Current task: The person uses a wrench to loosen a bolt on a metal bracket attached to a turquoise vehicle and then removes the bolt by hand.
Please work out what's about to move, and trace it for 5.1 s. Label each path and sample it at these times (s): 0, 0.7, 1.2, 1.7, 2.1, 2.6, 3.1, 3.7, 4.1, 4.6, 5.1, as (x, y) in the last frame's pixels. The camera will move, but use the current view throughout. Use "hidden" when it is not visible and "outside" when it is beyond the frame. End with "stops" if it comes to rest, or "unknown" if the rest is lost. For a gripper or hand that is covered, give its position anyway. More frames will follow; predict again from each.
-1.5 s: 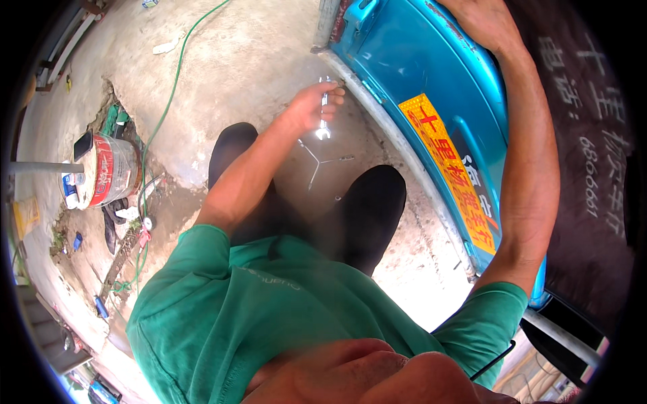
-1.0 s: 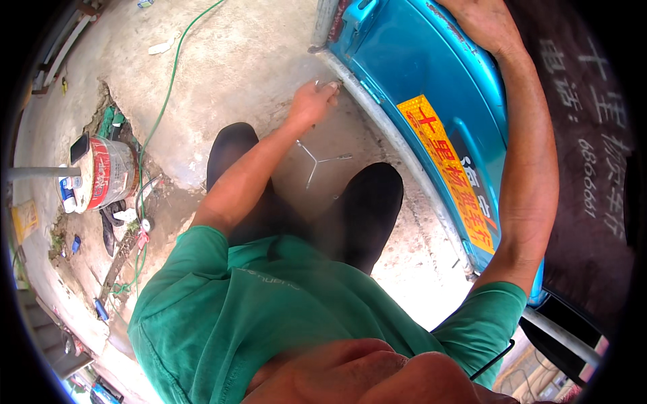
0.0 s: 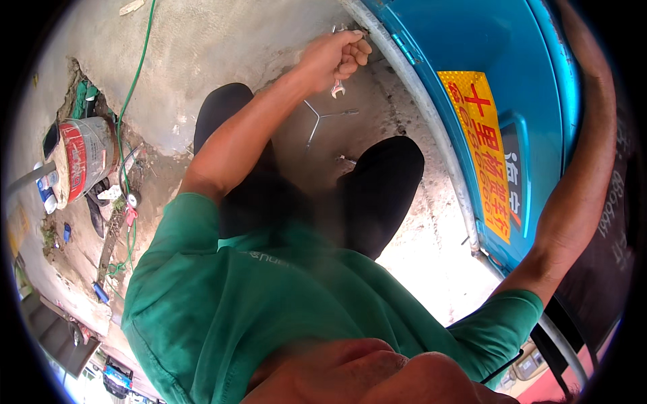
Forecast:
silver combination wrench: (338, 62) (332, 59) (340, 43) (348, 47) (333, 58) (334, 60) (332, 60) (339, 45) (332, 63) stops

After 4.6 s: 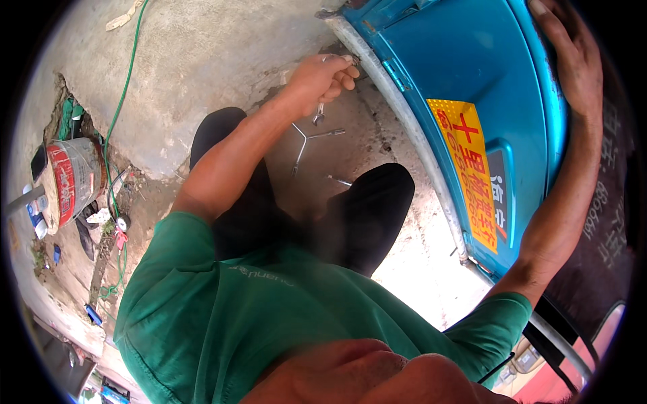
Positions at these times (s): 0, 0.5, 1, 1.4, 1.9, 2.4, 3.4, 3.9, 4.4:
silver combination wrench: (321, 89) (321, 92) (315, 98) (330, 74) (332, 73) (334, 74) (339, 74) (327, 75) (325, 72)

